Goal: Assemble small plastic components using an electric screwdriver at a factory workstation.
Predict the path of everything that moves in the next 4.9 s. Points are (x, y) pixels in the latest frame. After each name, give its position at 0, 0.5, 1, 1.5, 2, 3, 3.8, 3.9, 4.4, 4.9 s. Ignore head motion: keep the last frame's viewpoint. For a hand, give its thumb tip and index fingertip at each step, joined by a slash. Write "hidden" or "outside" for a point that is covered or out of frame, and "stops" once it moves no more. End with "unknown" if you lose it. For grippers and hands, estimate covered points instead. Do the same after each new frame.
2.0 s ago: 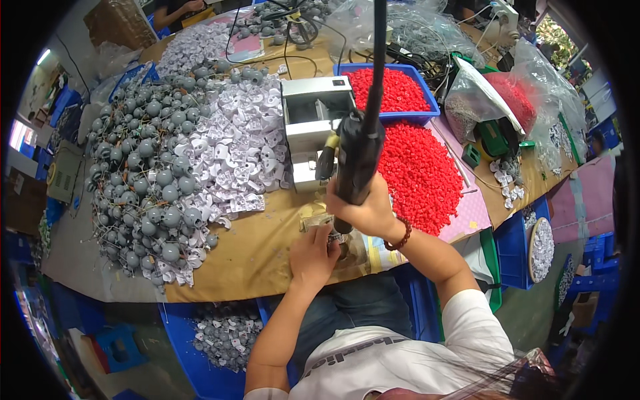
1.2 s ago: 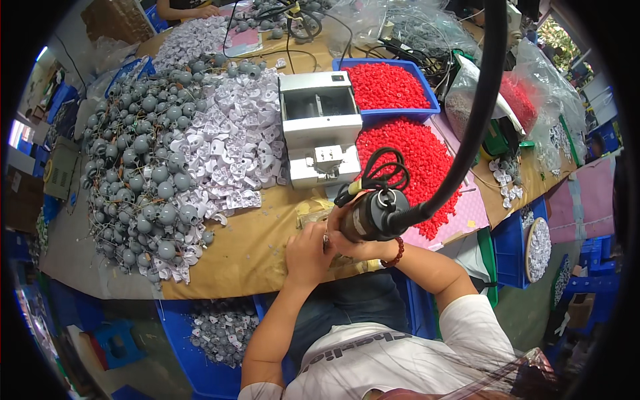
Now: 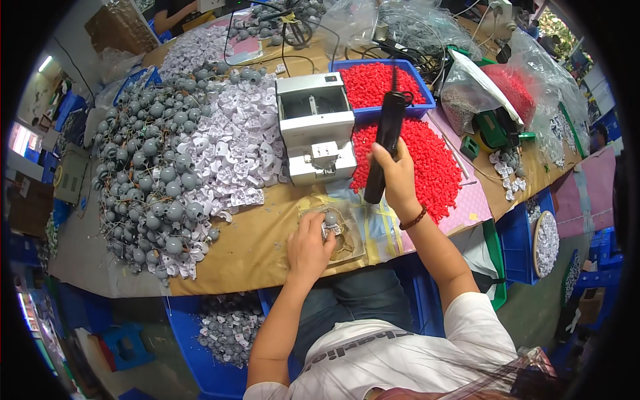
black electric screwdriver: (385, 148) (361, 140) stops
white plastic shell: hidden hidden hidden hidden (273, 218) (329, 229) stops
gray ball with cord: hidden hidden hidden hidden hidden hidden (231, 137) (306, 197) (320, 248) (328, 272)
left hand: (329, 234)/(323, 217) (329, 239)/(324, 224) (324, 251)/(319, 237) (264, 276)/(263, 263) (268, 234)/(269, 223) (201, 207)/(196, 195) (223, 154)/(218, 117) (304, 223)/(315, 174) (327, 254)/(324, 236) (337, 274)/(328, 257)
right hand: (372, 148)/(375, 138) (330, 215)/(329, 210) (335, 199)/(331, 198) (386, 188)/(386, 186) (387, 185)/(385, 181) (344, 238)/(336, 232) (355, 210)/(355, 190) (353, 205)/(358, 176) (349, 236)/(341, 225) (348, 247)/(338, 239)

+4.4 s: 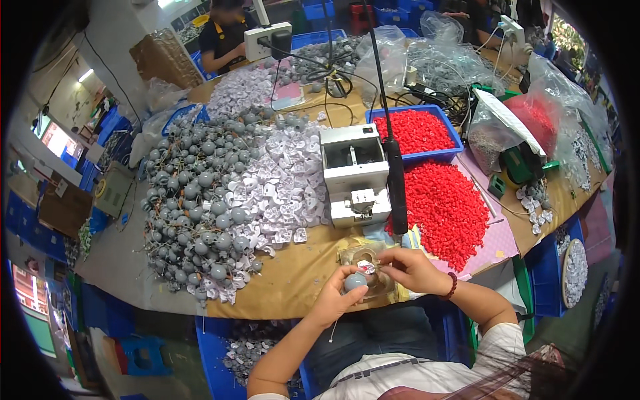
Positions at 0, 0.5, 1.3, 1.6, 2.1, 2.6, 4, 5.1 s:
gray ball with cord: (355, 283) (361, 305) (358, 295) hidden hidden hidden (368, 260) hidden
left hand: (361, 289)/(360, 273) (369, 308)/(362, 292) (362, 299)/(361, 285) (357, 290)/(363, 269) (361, 288)/(364, 268) (360, 287)/(364, 269) (359, 284)/(363, 274) (366, 273)/(364, 257)
right hand: (382, 273)/(375, 263) (381, 284)/(373, 276) (378, 288)/(374, 276) (381, 282)/(374, 274) (403, 262)/(397, 251) (393, 253)/(390, 246) (369, 270)/(370, 250) (389, 218)/(396, 195)

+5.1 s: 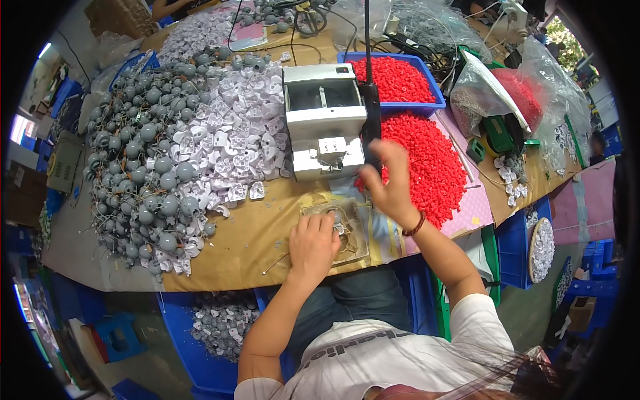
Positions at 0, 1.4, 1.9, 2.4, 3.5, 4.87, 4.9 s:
black electric screwdriver: (371, 132) (362, 171) (368, 205) (362, 200) (373, 137) stops
right hand: (362, 172)/(372, 146) (326, 199)/(330, 165) (325, 229)/(330, 214) (325, 227)/(328, 206) (341, 220)/(342, 213) (336, 188)/(337, 190) (335, 188)/(337, 189)

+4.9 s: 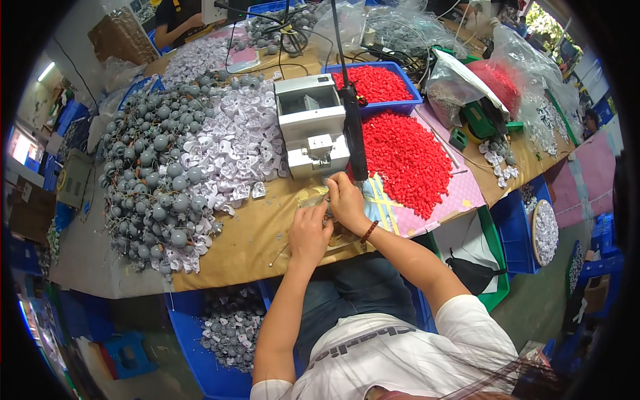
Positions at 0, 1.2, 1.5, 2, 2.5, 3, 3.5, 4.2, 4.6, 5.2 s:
white plastic shell: (258, 190) (258, 190) (258, 190) (258, 190) (286, 198) (326, 216) stops
gray ball with cord: hidden hidden hidden hidden hidden hidden hidden hidden (193, 83) (198, 97)
tangled bunch of gray balls: hidden hidden hidden hidden hidden hidden (155, 219) (159, 190) (203, 103) (234, 119)
left hand: (329, 223)/(325, 206) outside outside (255, 217)/(250, 207) (293, 204)/(286, 195) (331, 224)/(326, 204) (145, 205)/(127, 208) (141, 178)/(130, 168) (189, 97)/(181, 83) (193, 106)/(188, 76)
right hand: (327, 181)/(329, 184) (517, 350)/(532, 342) (515, 338)/(529, 337) (372, 178)/(373, 176) (380, 177)/(380, 174) (336, 220)/(335, 214) (337, 225)/(332, 218) (334, 224)/(332, 219) stops

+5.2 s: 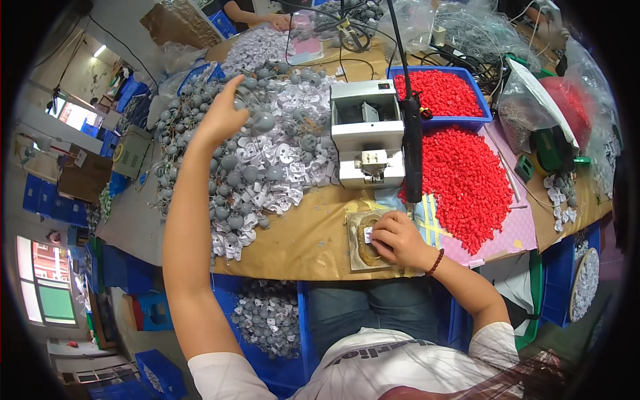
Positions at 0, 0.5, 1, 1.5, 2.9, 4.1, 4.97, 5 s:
gray ball with cord: (249, 97) (252, 117) (283, 183) (354, 256) (358, 241) (360, 237) hidden hidden
tangled bunch of gray balls: (285, 125) (298, 133) stops
left hand: (243, 107)/(238, 75) (255, 131)/(257, 103) (299, 195)/(296, 162) (362, 261)/(357, 240) (359, 250)/(372, 236) (365, 247)/(367, 237) (373, 240)/(374, 222) (373, 240)/(374, 222)
right hand: (376, 244)/(376, 238) (377, 240)/(374, 231) (353, 223)/(349, 195) (379, 247)/(374, 240) (413, 238)/(412, 227) (373, 236)/(385, 219) (401, 182)/(413, 156) (405, 170)/(420, 144)

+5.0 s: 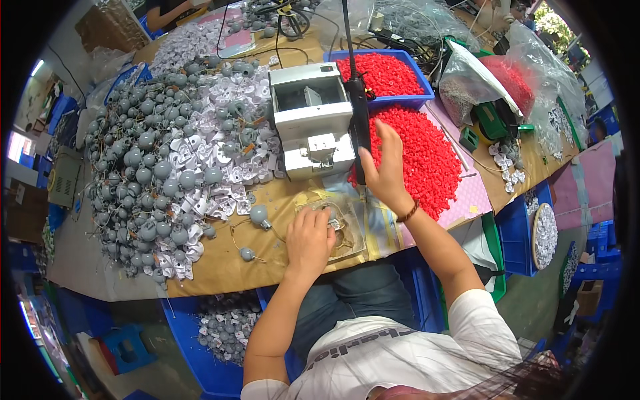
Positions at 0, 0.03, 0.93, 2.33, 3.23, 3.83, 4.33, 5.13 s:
black electric screwdriver: (360, 130) (360, 130) (318, 92) (321, 214) (377, 141) (360, 134) stops
left hand: (329, 231)/(327, 212) (329, 230)/(327, 212) (329, 231)/(325, 214) (332, 226)/(325, 213) (326, 232)/(321, 214) (328, 233)/(324, 219) (253, 333)/(251, 320) (284, 220)/(285, 202)
right hand: (349, 166)/(359, 138) (351, 154)/(365, 125) (290, 114)/(304, 85) (306, 238)/(307, 192) (366, 149)/(375, 128) (324, 200)/(322, 198) (383, 183)/(381, 177) (388, 174)/(388, 169)

